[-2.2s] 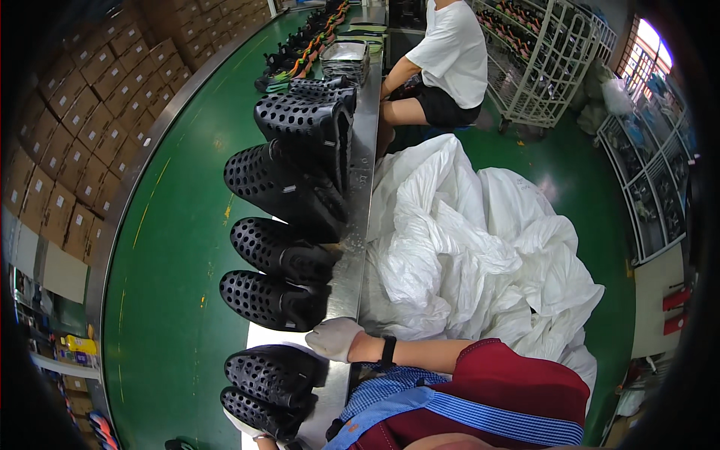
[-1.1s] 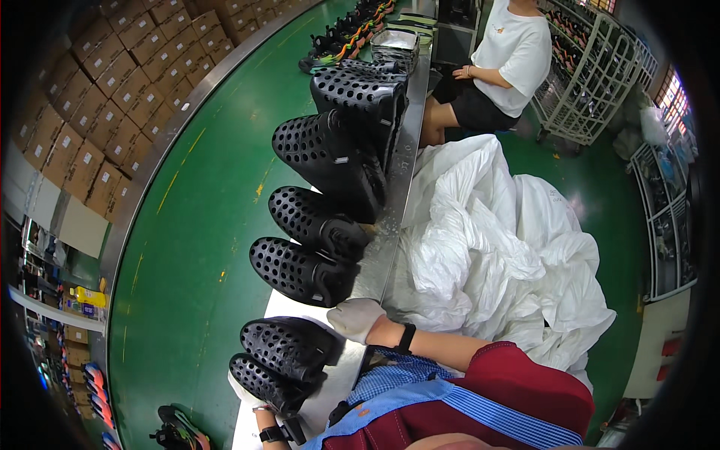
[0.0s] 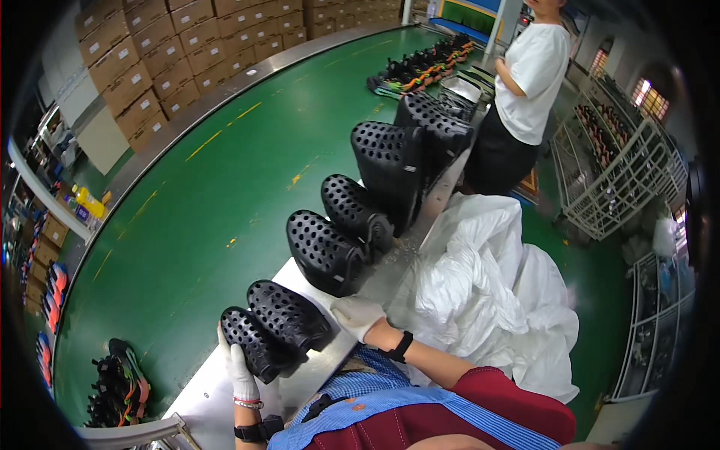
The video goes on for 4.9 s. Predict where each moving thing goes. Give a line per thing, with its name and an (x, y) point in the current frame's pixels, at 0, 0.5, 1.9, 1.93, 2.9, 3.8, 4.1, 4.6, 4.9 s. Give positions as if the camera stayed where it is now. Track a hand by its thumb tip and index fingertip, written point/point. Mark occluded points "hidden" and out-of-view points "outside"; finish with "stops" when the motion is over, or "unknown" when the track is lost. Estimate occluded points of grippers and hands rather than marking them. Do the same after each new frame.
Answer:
left hand: (234, 344)/(220, 321) (251, 341)/(242, 325) (301, 355)/(281, 338) (298, 357)/(279, 341) (292, 368)/(272, 343) (292, 368)/(270, 340) (293, 372)/(274, 342) stops
right hand: (337, 308)/(339, 312) (340, 315)/(332, 306) (368, 274)/(364, 261) (363, 279)/(359, 267) (347, 318)/(342, 310) (352, 314)/(347, 306) (366, 310)/(363, 305) (412, 284)/(402, 274) (307, 365)/(292, 341)

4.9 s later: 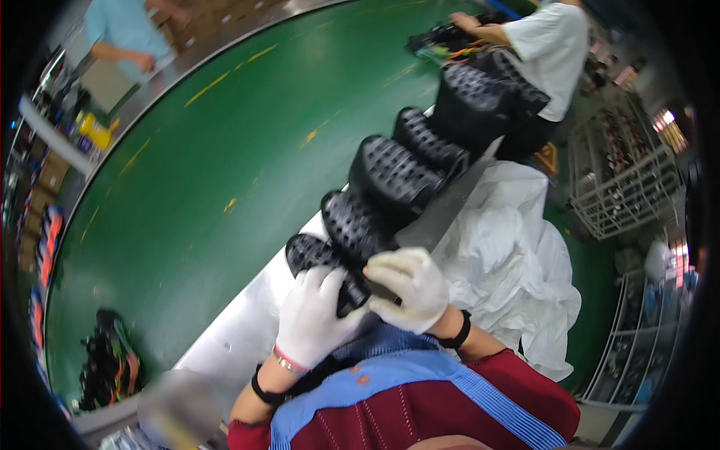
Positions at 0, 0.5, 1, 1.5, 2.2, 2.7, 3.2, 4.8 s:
left hand: (363, 308)/(345, 272) (292, 255)/(280, 228) (289, 246)/(294, 227) (271, 249)/(278, 232) (250, 259)/(245, 243) (262, 272)/(255, 257) (258, 274)/(252, 264) unknown
right hand: (377, 302)/(369, 273) (384, 290)/(379, 269) (340, 313)/(331, 290) (328, 307)/(324, 285) (398, 281)/(397, 280) (376, 274)/(380, 274) stops

